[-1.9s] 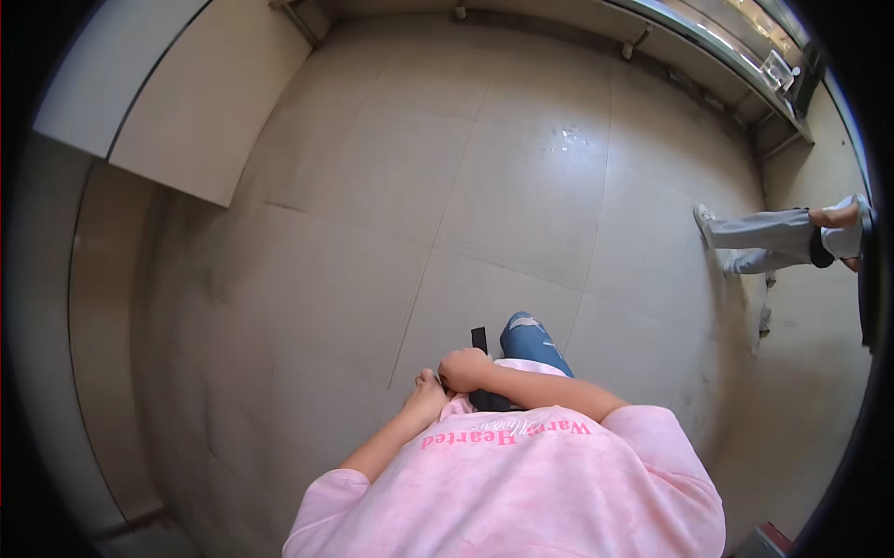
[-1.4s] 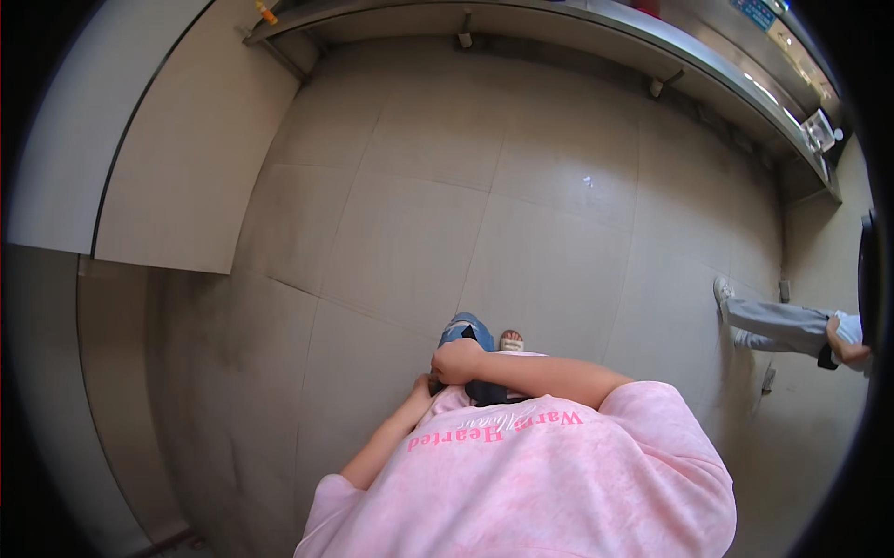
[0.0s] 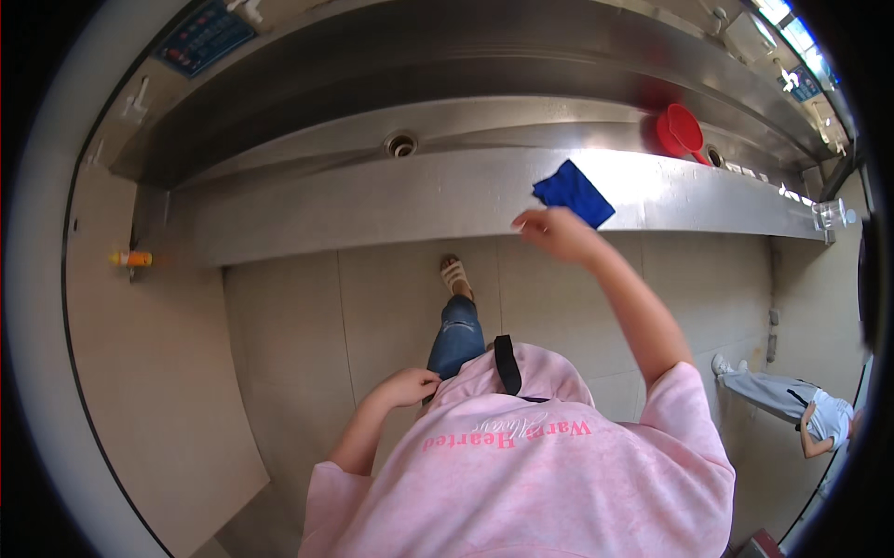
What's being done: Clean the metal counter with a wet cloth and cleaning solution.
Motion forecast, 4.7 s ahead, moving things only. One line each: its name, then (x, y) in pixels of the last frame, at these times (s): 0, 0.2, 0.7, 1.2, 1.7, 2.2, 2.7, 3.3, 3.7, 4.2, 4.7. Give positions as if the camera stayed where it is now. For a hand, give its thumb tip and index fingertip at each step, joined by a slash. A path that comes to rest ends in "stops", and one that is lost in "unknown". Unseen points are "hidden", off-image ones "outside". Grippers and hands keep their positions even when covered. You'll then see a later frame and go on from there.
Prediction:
blue cloth: (574, 194) (574, 194) (574, 194) (574, 194) (574, 194) (574, 194) (574, 194) (574, 194) (574, 194) (572, 200) (551, 119)
left hand: (436, 390)/(441, 386) (430, 265)/(440, 266) (495, 9)/(500, 11) outside (529, 3)/(520, 5) (518, 17)/(518, 18) outside/(520, 8) (524, 2)/(524, 13) (486, 101)/(467, 88) (465, 162)/(447, 145) (511, 128)/(505, 123)
right hand: (526, 233)/(520, 227) (553, 31)/(552, 17) outside outside outside (516, 3)/(509, 5) (512, 5)/(499, 6) outside (529, 9)/outside (558, 203)/(572, 195) (581, 122)/(572, 115)

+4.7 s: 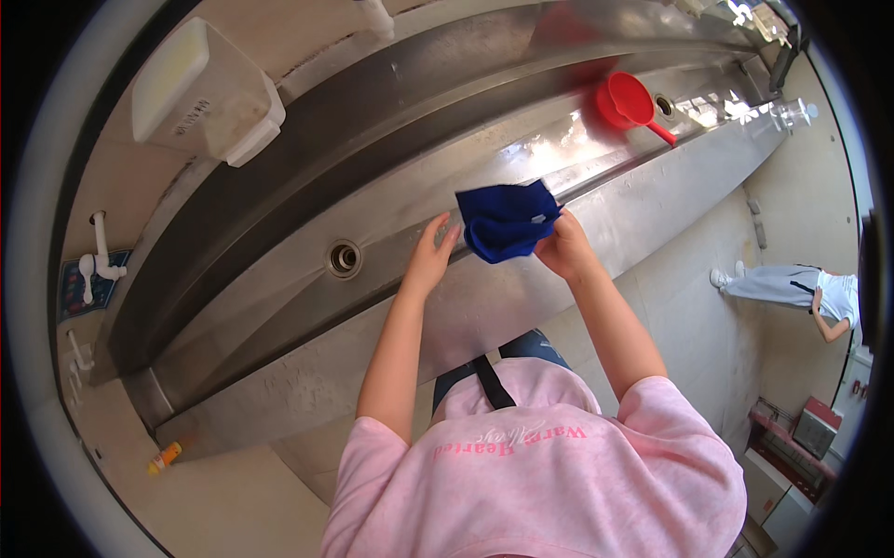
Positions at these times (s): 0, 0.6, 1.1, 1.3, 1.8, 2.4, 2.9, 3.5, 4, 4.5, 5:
blue cloth: (506, 220) (408, 108) (414, 85) (408, 84) (391, 91) (403, 100) (401, 86) (392, 87) (397, 82) (400, 95) (413, 88)
left hand: (459, 230)/(447, 215) (412, 108)/(411, 109) (397, 59)/(397, 56) (403, 65)/(407, 62) (390, 85)/(382, 80) (393, 51)/(398, 60) (400, 65)/(400, 70) (390, 77)/(392, 83) (382, 85)/(430, 85) (400, 86)/(423, 88) (448, 89)/(436, 91)
right hand: (541, 207)/(527, 197) (454, 38)/(457, 10) outside (419, 72)/(415, 40) (412, 74)/(410, 70) (427, 106)/(412, 97) (421, 96)/(403, 67) (410, 88)/(398, 74) (408, 47)/(395, 37) (444, 69)/(437, 67) (401, 61)/(392, 66)

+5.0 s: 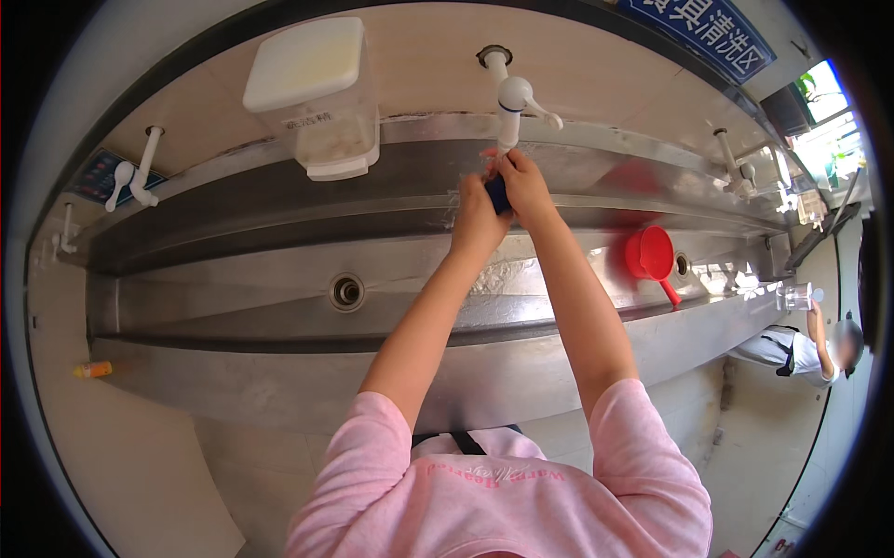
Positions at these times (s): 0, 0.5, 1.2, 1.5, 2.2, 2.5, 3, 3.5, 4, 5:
blue cloth: (497, 194) (490, 173) (468, 281) (463, 276) (425, 311) (421, 334) (419, 307) (406, 328) (415, 346) (409, 370)
left hand: (518, 199)/(506, 194) (482, 160)/(498, 176) (482, 273)/(489, 275) (479, 280)/(465, 268) (418, 303)/(438, 314) (431, 342)/(436, 345) (427, 322)/(414, 326) (401, 338)/(389, 325) (395, 352)/(398, 342) (399, 363)/(399, 362)
right hand: (492, 155)/(481, 154) (514, 108)/(524, 126) (453, 224)/(439, 236) (434, 231)/(425, 243) (436, 274)/(398, 264) (390, 295)/(380, 304) (425, 272)/(414, 271) (417, 309)/(428, 302) (434, 347)/(432, 345) (418, 379)/(423, 357)

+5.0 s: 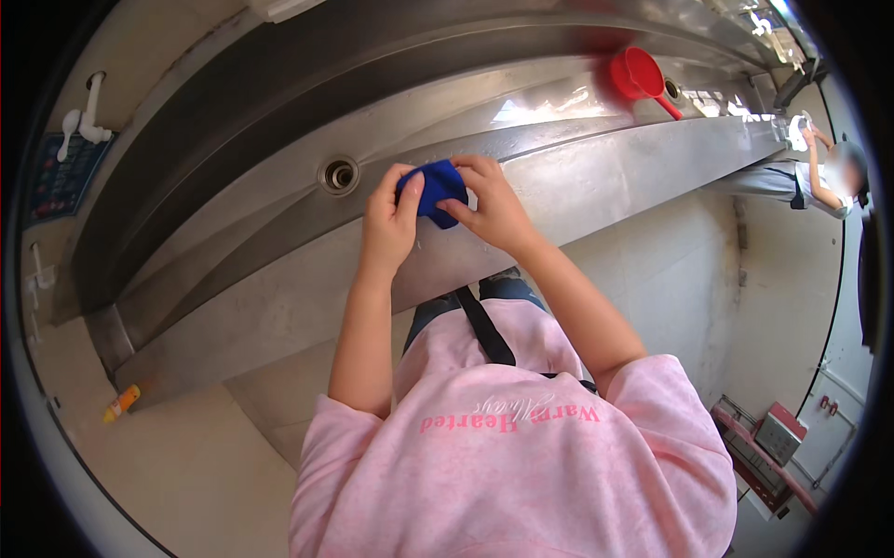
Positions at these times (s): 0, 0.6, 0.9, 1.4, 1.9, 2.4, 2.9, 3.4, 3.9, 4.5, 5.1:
blue cloth: (436, 191) (438, 173) (442, 161) (450, 267) (378, 171) (393, 195) (429, 253) (414, 228) (437, 247) (541, 193) (390, 265)
left hand: (423, 182)/(422, 184) (423, 186)/(409, 173) (399, 203)/(385, 181) (407, 321)/(410, 310) (225, 252)/(223, 238) (241, 197)/(243, 180) (378, 317)/(381, 311) (368, 251)/(337, 230) (388, 284)/(359, 270) (308, 290)/(281, 287) (311, 284)/(283, 280)
right hand: (449, 202)/(448, 172) (480, 147)/(461, 130) (523, 143)/(508, 129) (531, 272)/(522, 269) (582, 158)/(560, 142) (548, 124)/(536, 111) (524, 275)/(519, 267) (485, 209)/(502, 192) (484, 243)/(483, 220) (533, 206)/(542, 178) (389, 284)/(379, 249)

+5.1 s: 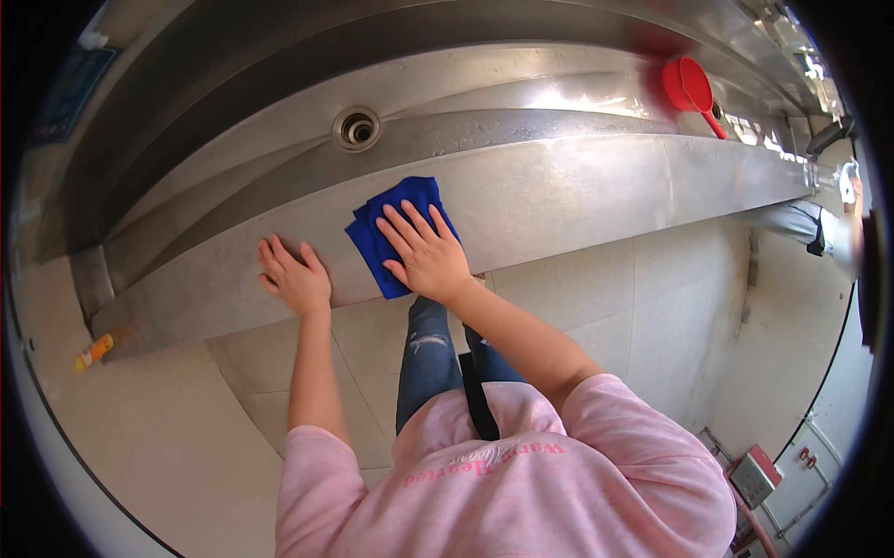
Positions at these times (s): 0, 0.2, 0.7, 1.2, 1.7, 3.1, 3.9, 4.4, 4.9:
blue cloth: (401, 234) (463, 215) (392, 216) (183, 297) (210, 289) (186, 275) (120, 324) (148, 309) (105, 320)
left hand: (305, 244)/(273, 236) (307, 244)/(274, 236) (299, 336)/(276, 319) (320, 467)/(325, 465) (299, 443)/(305, 445) (115, 346)/(104, 337) (104, 349)/(99, 345) (103, 350)/(100, 347) (106, 354)/(101, 352)
right hand: (397, 256)/(391, 213) (457, 238)/(457, 198) (366, 225)/(394, 189) (191, 314)/(177, 294) (211, 305)/(203, 278) (184, 278)/(186, 263) (130, 341)/(120, 328) (154, 322)/(146, 307) (114, 336)/(106, 325)

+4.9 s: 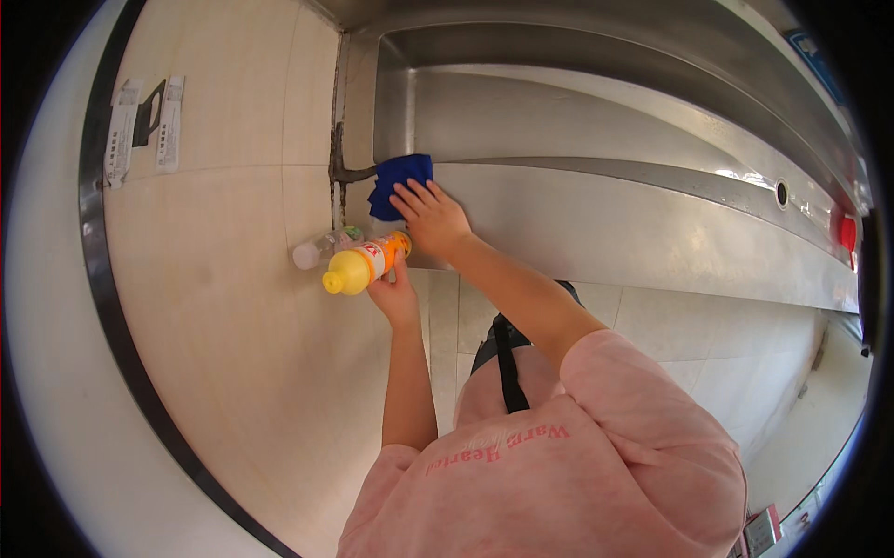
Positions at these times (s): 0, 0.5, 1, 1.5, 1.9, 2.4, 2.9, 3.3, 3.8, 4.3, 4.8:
blue cloth: (401, 187) (686, 207) (574, 188) (635, 236) (757, 262) (761, 229) (752, 232) (783, 231) (661, 221) (707, 226) (415, 193)
left hand: (398, 252)/(368, 245) (392, 251)/(360, 245) (390, 249)/(350, 244) (391, 249)/(342, 242) (470, 262)/(424, 264) (560, 236)/(516, 208) unknown
right hand: (414, 225)/(397, 198) (670, 228)/(684, 207) (558, 222)/(564, 195) (629, 272)/(633, 244) (768, 271)/(772, 260) (750, 235)/(763, 231) (749, 253)/(758, 240) (776, 239)/(784, 235) (664, 246)/(670, 220) (693, 235)/(711, 227) (434, 216)/(421, 188)

